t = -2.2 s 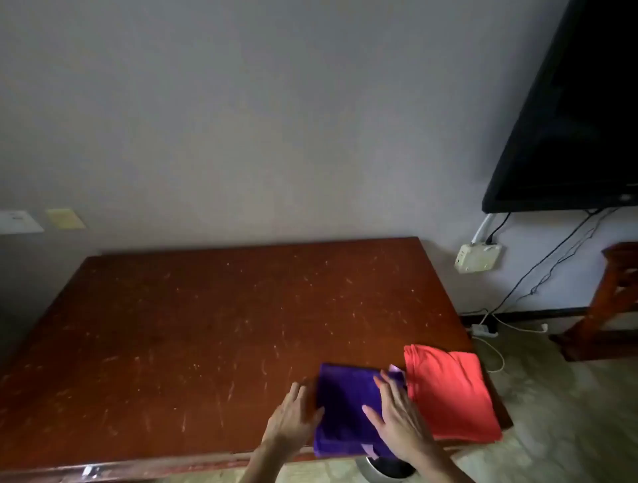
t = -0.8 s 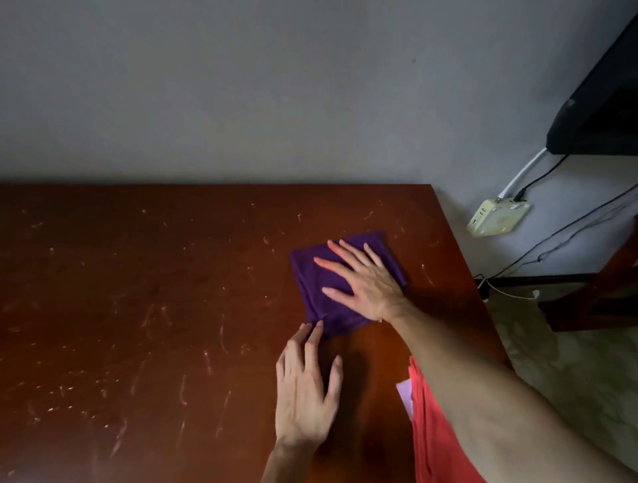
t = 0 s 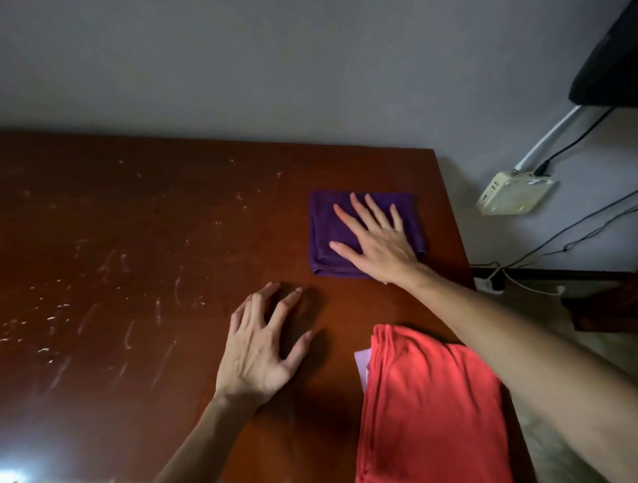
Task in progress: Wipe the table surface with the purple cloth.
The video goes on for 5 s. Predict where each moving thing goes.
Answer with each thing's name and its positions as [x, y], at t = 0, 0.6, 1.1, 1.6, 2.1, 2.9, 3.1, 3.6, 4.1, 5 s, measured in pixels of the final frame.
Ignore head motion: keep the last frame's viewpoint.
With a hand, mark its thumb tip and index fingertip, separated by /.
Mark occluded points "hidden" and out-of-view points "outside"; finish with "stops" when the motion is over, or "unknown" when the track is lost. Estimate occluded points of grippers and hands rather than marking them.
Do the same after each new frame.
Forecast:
purple cloth: [366, 234] [395, 242] [393, 173] [341, 227] [235, 406] [236, 219] [247, 182] [234, 207] [98, 426] [143, 172]
left hand: [309, 333]/[298, 293] [304, 333]/[299, 301] [306, 330]/[303, 296] [298, 319]/[296, 300] [134, 406]/[147, 383] [99, 430]/[126, 383] [102, 418]/[131, 381] [102, 418]/[128, 374] outside/[6, 410] outside/[8, 377]
right hand: [333, 242]/[336, 206] [380, 255]/[366, 220] [369, 175]/[370, 152] [305, 233]/[318, 199] [186, 433]/[201, 364] [209, 222]/[215, 193] [222, 185]/[226, 161] [203, 207]/[220, 181] [45, 461]/[61, 389] [119, 183]/[121, 160]

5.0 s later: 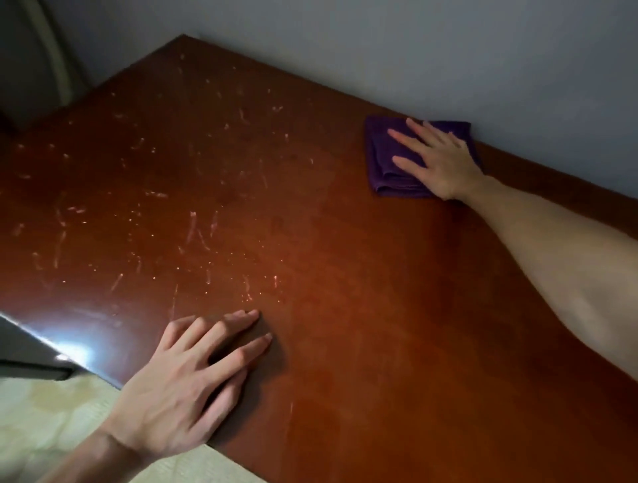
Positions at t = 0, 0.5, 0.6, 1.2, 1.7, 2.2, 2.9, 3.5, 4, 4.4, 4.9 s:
purple cloth: [423, 156] [401, 178] [375, 212] [243, 368] [299, 168] [334, 120] [147, 308] [213, 184] [270, 98] [221, 134] [35, 274]
left hand: [243, 371]/[266, 336] [238, 364]/[246, 335] [237, 365]/[240, 331] [142, 352]/[171, 308] [153, 323]/[190, 291] [155, 318]/[195, 282] [51, 300]/[79, 259] [42, 254]/[84, 226] [53, 251]/[95, 226] [40, 241]/[56, 228] outside/[3, 213]
right hand: [394, 160]/[390, 133] [365, 174]/[377, 148] [335, 211]/[348, 178] [205, 401]/[192, 335] [274, 181]/[267, 152] [303, 118]/[312, 97] [104, 321]/[125, 262] [192, 199]/[188, 164] [240, 94]/[252, 76] [169, 134]/[209, 111] outside/[19, 232]

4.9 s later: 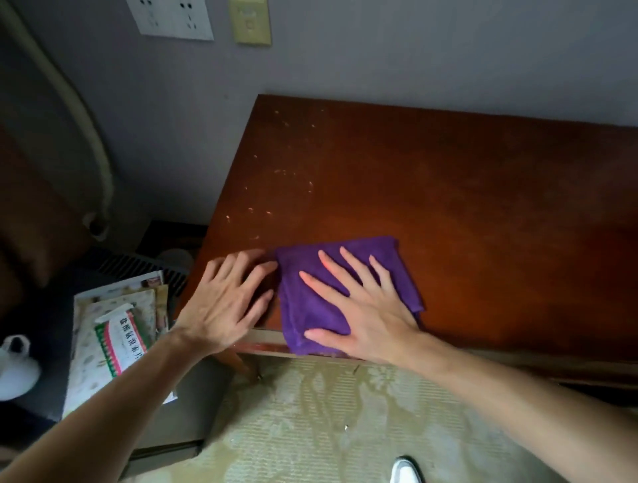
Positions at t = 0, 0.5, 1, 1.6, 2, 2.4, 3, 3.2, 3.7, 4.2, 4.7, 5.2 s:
purple cloth: [347, 295] [326, 198] [319, 116] [301, 212] [262, 297] [249, 221] [273, 117] [274, 116] [252, 212] [265, 272] [304, 125] [315, 117]
left hand: [269, 291]/[268, 267] [260, 275]/[260, 251] [254, 272]/[261, 249] [230, 254]/[226, 242] [205, 282]/[210, 264] [212, 263]/[212, 244] [231, 231]/[238, 216] [224, 227]/[237, 215] [187, 230]/[194, 223] [227, 263]/[234, 245] [271, 244]/[268, 222] [271, 241]/[270, 219]
right hand: [308, 332]/[304, 273] [315, 216]/[294, 187] [292, 121]/[296, 105] [263, 223]/[272, 189] [228, 335]/[216, 294] [237, 234]/[215, 214] [250, 117]/[248, 104] [249, 118]/[251, 104] [218, 232]/[220, 199] [256, 293]/[233, 263] [291, 128]/[285, 113] [297, 121]/[300, 106]

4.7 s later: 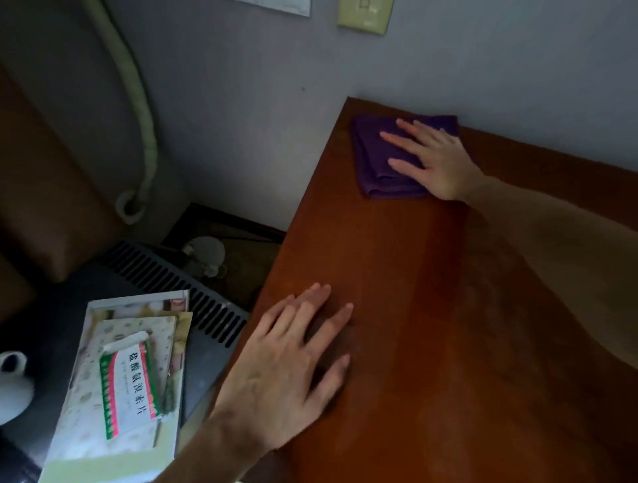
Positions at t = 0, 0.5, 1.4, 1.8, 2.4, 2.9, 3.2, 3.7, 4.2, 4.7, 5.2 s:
purple cloth: [409, 156] [423, 145] [464, 454] [492, 225] [501, 170] [564, 451] outside [587, 270] [600, 193] outside outside
left hand: [347, 353]/[344, 305] [348, 348]/[347, 300] [366, 372]/[357, 315] [444, 367]/[440, 309] [447, 361]/[446, 307] [449, 370]/[444, 321] [513, 415]/[505, 364] [550, 388]/[538, 332] [545, 377]/[540, 325] [561, 386]/[539, 329] [587, 436]/[570, 375]
right hand: [393, 159]/[385, 133] [399, 147]/[404, 124] [444, 472]/[423, 399] [477, 230]/[464, 194] [482, 167]/[490, 142] [536, 465]/[534, 387] outside/[550, 449] [585, 283]/[558, 242] [588, 195]/[581, 167] outside outside

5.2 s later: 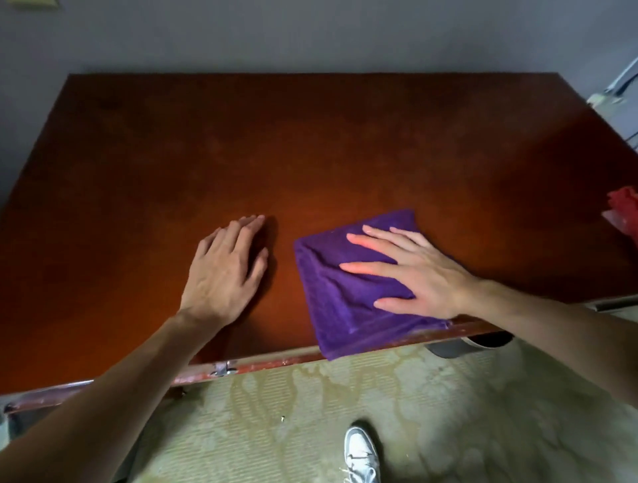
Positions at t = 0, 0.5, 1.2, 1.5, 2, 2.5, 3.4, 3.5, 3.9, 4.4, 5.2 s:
purple cloth: [369, 284] [356, 137] [360, 110] [412, 209] [439, 257] [420, 138] [464, 163] [491, 212] [535, 258] [495, 124] [547, 123]
left hand: [264, 251]/[259, 220] [317, 224]/[314, 199] [317, 217]/[318, 196] [315, 219]/[313, 201] [340, 225]/[339, 206] [404, 215]/[395, 187] [408, 203]/[393, 182] [400, 208]/[382, 190] [424, 221]/[407, 202] [507, 185]/[499, 169] [519, 167]/[506, 152]
right hand: [371, 299]/[344, 263] [357, 136]/[336, 122] [348, 117]/[348, 94] [404, 237]/[395, 204] [402, 272]/[393, 230] [408, 153]/[389, 131] [441, 172]/[429, 142] [467, 231]/[454, 194] [529, 290]/[498, 253] [490, 142]/[470, 118] [531, 131]/[520, 106]

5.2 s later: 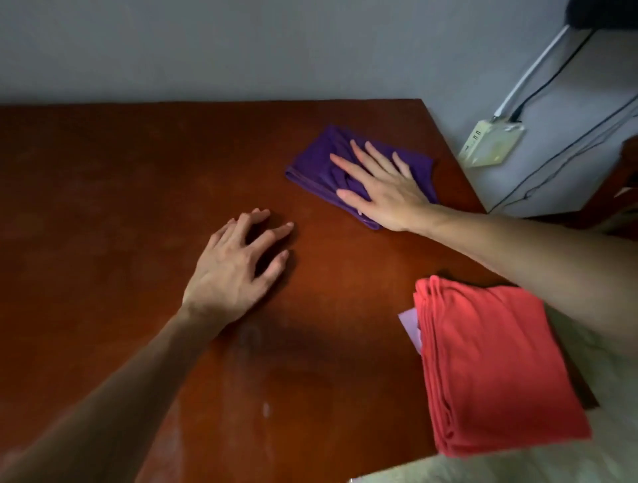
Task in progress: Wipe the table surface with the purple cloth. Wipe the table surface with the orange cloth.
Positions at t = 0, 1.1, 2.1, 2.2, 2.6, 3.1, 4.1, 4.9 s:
purple cloth: [364, 177] [401, 118] [343, 173] [326, 149] [306, 124] [308, 267] [320, 452] [340, 407]
orange cloth: [497, 365] [497, 365] [497, 365] [497, 365] [497, 365] [497, 365] [484, 362] [409, 203]
left hand: [285, 253]/[288, 224] [297, 259]/[302, 227] [223, 273]/[231, 243] [228, 270]/[235, 240] [226, 264]/[234, 232] [201, 288]/[194, 261] [354, 471]/[345, 405] [333, 278]/[331, 247]
right hand: [340, 189]/[334, 153] [383, 126]/[382, 102] [343, 197]/[316, 169] [324, 178]/[300, 150] [281, 144]/[275, 112] [278, 311]/[267, 254] [498, 433]/[456, 356] [405, 209]/[376, 183]

